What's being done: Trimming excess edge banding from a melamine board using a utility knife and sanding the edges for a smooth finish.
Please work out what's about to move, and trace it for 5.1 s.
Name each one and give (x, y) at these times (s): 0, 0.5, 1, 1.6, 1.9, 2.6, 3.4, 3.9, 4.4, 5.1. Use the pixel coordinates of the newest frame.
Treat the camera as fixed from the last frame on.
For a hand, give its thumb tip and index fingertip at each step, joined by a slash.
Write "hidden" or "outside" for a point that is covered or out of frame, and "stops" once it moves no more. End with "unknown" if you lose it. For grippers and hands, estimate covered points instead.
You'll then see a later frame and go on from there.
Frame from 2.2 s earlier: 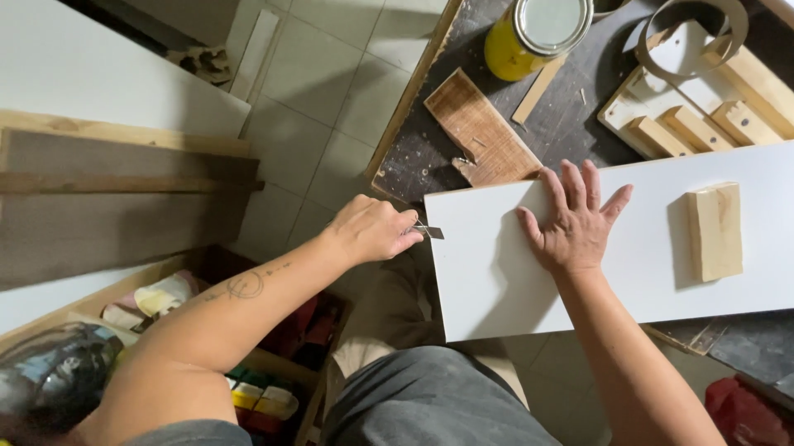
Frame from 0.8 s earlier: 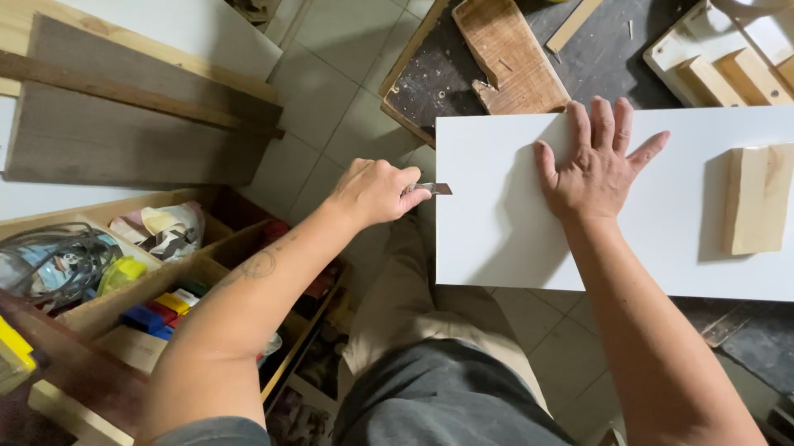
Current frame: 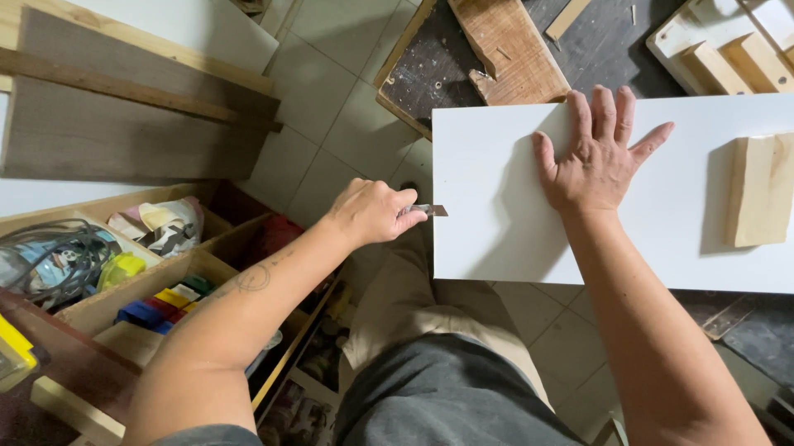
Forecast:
utility knife: (419, 209) (422, 233) (423, 261) (407, 290) (415, 267) (426, 277) (423, 295) (406, 277) (407, 302) (425, 297)
left hand: (423, 217)/(396, 211) (422, 240)/(396, 232) (427, 266)/(402, 259) (429, 302)/(394, 295) (415, 272)/(390, 276) (430, 279)/(401, 287) (433, 303)/(420, 311) (421, 286)/(414, 281) (410, 308)/(396, 320) (429, 315)/(424, 319)

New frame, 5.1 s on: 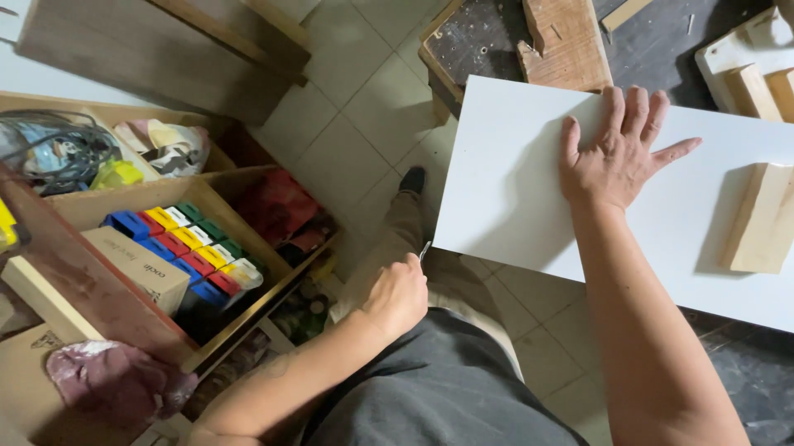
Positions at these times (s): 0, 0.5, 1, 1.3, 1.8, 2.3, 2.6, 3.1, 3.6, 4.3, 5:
utility knife: (418, 260) (421, 261) (424, 263) (425, 265) (426, 262) (429, 263) (417, 304) (420, 295) (420, 295) (424, 304) (403, 262)
left hand: (418, 279)/(413, 280) (426, 280)/(413, 269) (431, 278)/(418, 280) (432, 279)/(420, 283) (425, 282)/(419, 280) (431, 281)/(424, 280) (421, 293)/(420, 286) (425, 280)/(416, 269) (429, 278)/(419, 277) (435, 279)/(430, 286) (421, 260)/(414, 260)

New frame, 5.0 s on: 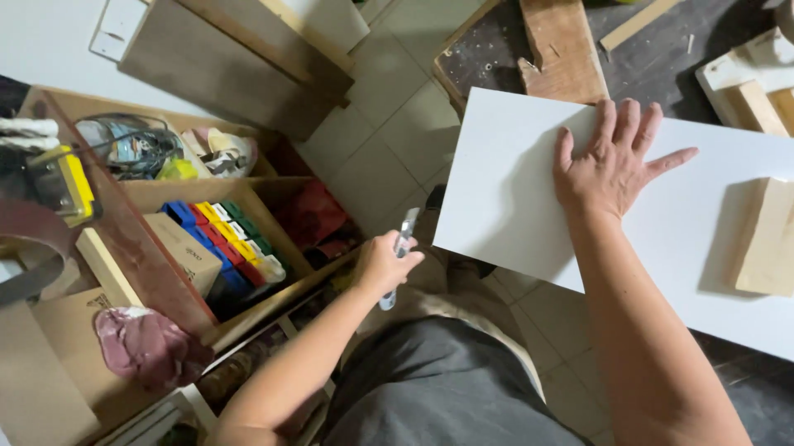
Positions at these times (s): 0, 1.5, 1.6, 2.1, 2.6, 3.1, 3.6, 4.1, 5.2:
utility knife: (401, 253) (423, 253) (420, 257) (409, 218) (429, 104) (461, 88) (467, 84) (456, 139) (452, 156)
left hand: (417, 253)/(412, 253) (431, 263)/(409, 266) (427, 270)/(407, 272) (411, 220)/(395, 223) (429, 105)/(422, 115) (461, 80)/(453, 87) (467, 81)/(455, 85) (458, 132)/(449, 138) (450, 160)/(439, 160)

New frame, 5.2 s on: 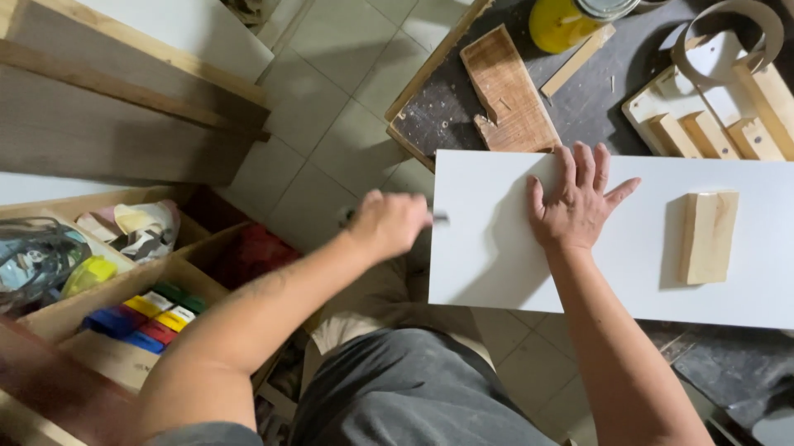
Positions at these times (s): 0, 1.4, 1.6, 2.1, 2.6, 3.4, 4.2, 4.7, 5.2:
utility knife: (428, 218) (471, 252) (559, 233) (612, 213) stops
pale wooden sanding block: (710, 238) (699, 228) (711, 238) (496, 223) (416, 188) (421, 168) (416, 228) (418, 236) (414, 297)
left hand: (430, 226)/(416, 224) (496, 255)/(481, 247) (595, 225)/(575, 213) (511, 242)/(512, 219) (429, 193)/(425, 169) (437, 175)/(429, 173) (432, 231)/(421, 219) (432, 254)/(422, 242) (430, 311)/(421, 284)
right hand: (535, 182)/(560, 150) (642, 218)/(715, 207) (689, 243)/(726, 248) (495, 268)/(535, 224) (467, 159)/(480, 148) (460, 159)/(464, 154) (459, 158)/(465, 155) stops

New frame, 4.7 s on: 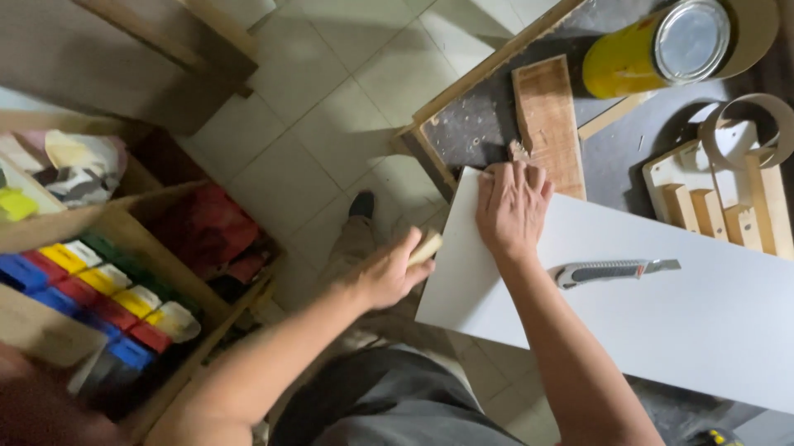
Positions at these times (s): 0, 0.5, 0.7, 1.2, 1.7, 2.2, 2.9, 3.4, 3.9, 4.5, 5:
utility knife: (614, 270) (614, 270) (614, 270) (614, 270) (614, 270) (614, 270) (614, 270) (583, 266) (443, 168) (439, 161) (437, 202)
pale wooden sanding block: (422, 253) (402, 313) (388, 325) (384, 321) (369, 304) (372, 307) (445, 169) (461, 114) stops
left hand: (433, 274)/(421, 258) (415, 332)/(409, 301) (392, 349)/(391, 309) (396, 341)/(386, 301) (386, 321)/(372, 283) (383, 333)/(376, 282) (437, 196)/(463, 145) (510, 211)/(528, 162) (435, 191)/(453, 165) (424, 178)/(428, 160) (430, 209)/(413, 199)
right hand: (485, 179)/(494, 181) (486, 175)/(496, 181) (484, 174)/(495, 181) (487, 174)/(498, 174) (424, 332)/(414, 323) (429, 306)/(439, 262) (510, 234)/(548, 208) (561, 280)/(573, 272) (566, 236)/(603, 213) (566, 235)/(605, 205) (565, 235)/(605, 205)

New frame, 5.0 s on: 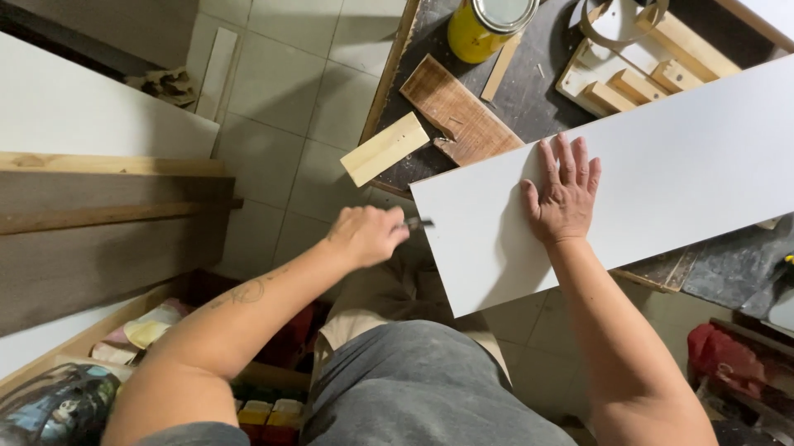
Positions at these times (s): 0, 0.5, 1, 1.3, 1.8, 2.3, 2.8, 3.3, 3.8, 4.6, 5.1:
utility knife: (407, 225) (416, 248) (422, 255) (423, 255) (432, 286) (442, 300) (444, 307) (410, 308) (421, 270) (425, 269) (437, 294)
left hand: (405, 233)/(391, 231) (416, 255)/(402, 253) (421, 259)/(406, 257) (422, 265)/(408, 260) (433, 291)/(417, 285) (438, 300)/(422, 298) (439, 313)/(427, 316) (431, 318)/(407, 316) (427, 278)/(412, 280) (431, 283)/(419, 280) (438, 300)/(433, 301)
right hand: (526, 184)/(542, 141) (525, 182)/(541, 140) (526, 183)/(543, 140) (525, 182)/(543, 140) (525, 182)/(543, 139) (524, 183)/(547, 141) (526, 185)/(548, 143) (485, 281)/(476, 233) (525, 230)/(535, 188) (528, 224)/(538, 178) (529, 226)/(538, 178)

